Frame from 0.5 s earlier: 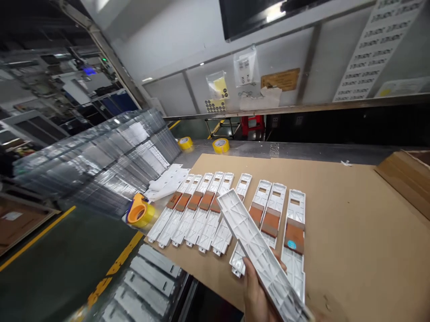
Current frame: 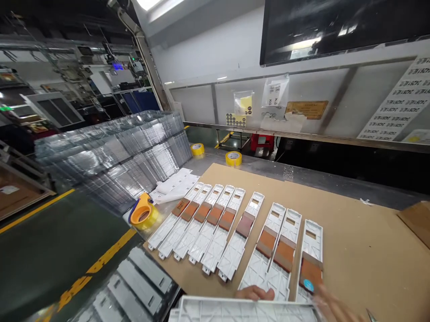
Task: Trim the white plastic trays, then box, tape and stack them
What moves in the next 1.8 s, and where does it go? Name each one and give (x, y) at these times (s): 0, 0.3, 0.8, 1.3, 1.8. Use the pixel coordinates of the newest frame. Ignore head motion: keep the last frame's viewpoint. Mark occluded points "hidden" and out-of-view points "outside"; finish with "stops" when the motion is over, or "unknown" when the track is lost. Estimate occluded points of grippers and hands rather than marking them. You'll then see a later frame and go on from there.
white plastic tray with one window: (245, 311) (269, 278) (247, 248) (251, 253) (253, 253)
orange-brown taped weight block: (267, 241) (267, 241) (265, 239) (266, 241) (278, 224)

